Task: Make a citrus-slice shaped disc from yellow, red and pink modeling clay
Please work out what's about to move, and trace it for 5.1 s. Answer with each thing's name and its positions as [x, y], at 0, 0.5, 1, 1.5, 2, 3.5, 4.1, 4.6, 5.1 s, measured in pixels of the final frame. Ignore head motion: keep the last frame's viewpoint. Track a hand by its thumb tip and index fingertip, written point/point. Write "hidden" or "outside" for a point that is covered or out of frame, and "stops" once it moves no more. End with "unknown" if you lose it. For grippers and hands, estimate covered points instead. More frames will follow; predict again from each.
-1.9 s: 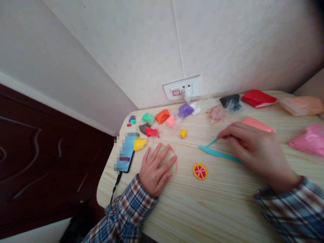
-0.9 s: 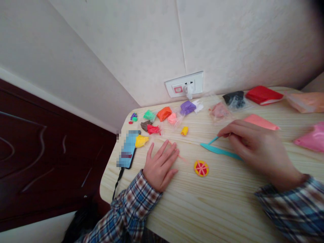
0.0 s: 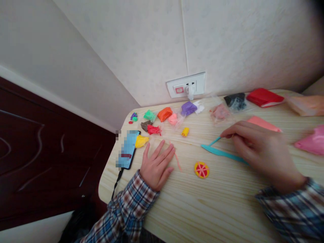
thin pink clay strip: [176, 157] [180, 154] [181, 154] [176, 157] [183, 152] [177, 155] [183, 154] [181, 156] [183, 160]
left hand: [174, 167]/[177, 149] [176, 168]/[178, 149] [176, 167]/[178, 146] [176, 169]/[179, 150] [178, 171]/[181, 150] [177, 161]/[177, 143] [183, 179]/[187, 158] [185, 182]/[188, 157] [187, 164]/[187, 162]

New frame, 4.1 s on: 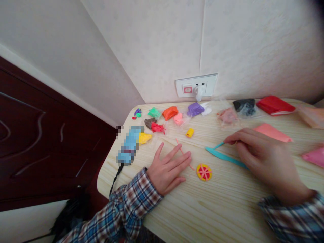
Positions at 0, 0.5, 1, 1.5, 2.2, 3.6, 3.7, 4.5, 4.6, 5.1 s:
thin pink clay strip: [184, 155] [182, 157] [184, 161] [184, 160] [197, 166] [191, 167] [196, 161] [201, 171] stops
left hand: [183, 180]/[188, 159] [185, 183]/[190, 158] [187, 165]/[187, 163] [187, 160]/[183, 160] [200, 168]/[198, 166] [200, 163]/[197, 160] [201, 168]/[198, 157] [194, 166]/[197, 168] [195, 166]/[198, 167] [191, 163]/[194, 165]
right hand: [234, 143]/[226, 145] [235, 143]/[227, 145] [234, 143]/[225, 145] [230, 144]/[222, 146] [201, 169]/[201, 173] [203, 165]/[203, 167] [205, 165]/[205, 166] [214, 178]/[214, 177] stops

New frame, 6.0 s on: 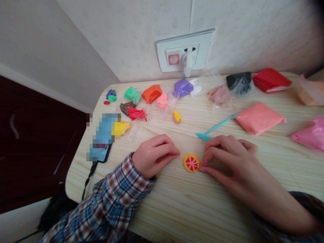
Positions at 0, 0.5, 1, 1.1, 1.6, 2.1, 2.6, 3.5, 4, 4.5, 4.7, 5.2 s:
teal plastic clay knife: [206, 138] [206, 138] [206, 138] [206, 138] [206, 138] [206, 138] [206, 138] [206, 138] [206, 138] [222, 149] [224, 145] [189, 154]
left hand: [177, 154]/[180, 155] [176, 154]/[180, 155] [177, 154]/[180, 156] [177, 155]/[181, 156] [177, 156]/[181, 157] [179, 158]/[182, 158] [181, 157]/[182, 158] stops
right hand: [200, 166]/[202, 166] [200, 166]/[199, 162] [194, 165]/[194, 166] [194, 165]/[194, 166] [197, 161]/[195, 166] [194, 162]/[195, 164] [198, 162]/[193, 162] [209, 172]/[188, 167] [209, 169]/[188, 164] [224, 149]/[224, 147] [228, 147]/[226, 145] [201, 143]/[192, 150]

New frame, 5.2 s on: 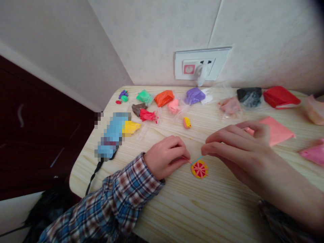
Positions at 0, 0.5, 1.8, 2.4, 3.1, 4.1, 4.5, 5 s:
yellow and red clay citrus disc: [199, 169] [199, 169] [199, 169] [199, 169] [199, 169] [202, 158] [197, 161] [195, 159]
thin pink clay strip: [190, 162] [190, 161] [178, 148] hidden hidden hidden hidden hidden
teal plastic clay knife: [201, 158] [197, 157] [197, 159] [210, 146] [218, 134] stops
left hand: [190, 159]/[190, 160] [190, 159]/[191, 160] [176, 145]/[178, 147] [182, 152]/[184, 152] [183, 154]/[185, 154] [191, 161]/[196, 154] [197, 159]/[189, 159] [192, 153]/[183, 159]
right hand: [214, 148]/[203, 155] [209, 151]/[200, 158] [206, 153]/[198, 159] [219, 140]/[211, 144] [201, 174]/[198, 162] [204, 163]/[201, 151] [200, 166]/[192, 155] [206, 165]/[201, 157]

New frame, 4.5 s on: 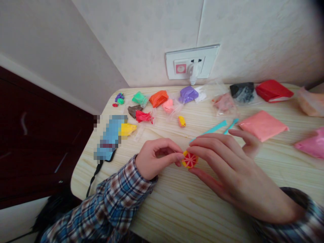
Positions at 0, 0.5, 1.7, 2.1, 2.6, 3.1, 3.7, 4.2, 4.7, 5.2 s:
yellow and red clay citrus disc: [189, 159] [187, 158] [185, 158] [189, 173] [189, 169] [187, 160] [187, 155] [186, 154] stops
left hand: [190, 158]/[184, 158] [184, 153]/[177, 159] [175, 158]/[181, 153] [173, 169]/[184, 166] [175, 164]/[186, 160] [177, 159]/[183, 151] [180, 156]/[184, 149] [181, 153]/[179, 151] stops
right hand: [194, 165]/[186, 154] [199, 163]/[194, 156] [200, 158]/[197, 158] [197, 169]/[198, 178] [196, 170]/[195, 174] [195, 162]/[195, 164] [197, 159]/[198, 162] [198, 158]/[196, 157] [198, 160]/[195, 161] [195, 161]/[192, 159]

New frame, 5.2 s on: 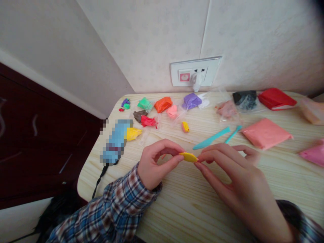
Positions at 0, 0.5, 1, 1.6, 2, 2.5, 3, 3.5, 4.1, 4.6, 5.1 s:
yellow and red clay citrus disc: [189, 157] [191, 165] [195, 159] [194, 160] [190, 162] [188, 164] [186, 162] [185, 158] [181, 153] [178, 147] [185, 152]
teal plastic clay knife: [213, 138] [213, 138] [213, 138] [213, 138] [213, 138] [213, 138] [213, 138] [213, 140] [215, 150] [220, 141] [197, 158]
thin teal sculpting stick: [231, 136] [231, 136] [231, 136] [231, 136] [231, 136] [231, 136] [231, 136] [231, 136] [227, 150] [237, 181] [256, 163]
left hand: [185, 156]/[186, 154] [182, 169]/[188, 170] [188, 167]/[189, 165] [190, 167]/[187, 171] [193, 168]/[189, 164] [192, 167]/[187, 166] [195, 166]/[185, 164] [191, 165]/[183, 156] [189, 159]/[180, 153] [185, 154]/[179, 148] [187, 161]/[183, 151]
right hand: [200, 165]/[197, 164] [199, 167]/[201, 180] [198, 165]/[197, 169] [193, 169]/[195, 174] [191, 169]/[193, 175] [190, 170]/[192, 176] [220, 146]/[215, 144] [218, 138]/[216, 136] [218, 143]/[220, 144] [217, 144]/[218, 145] [197, 158]/[204, 163]

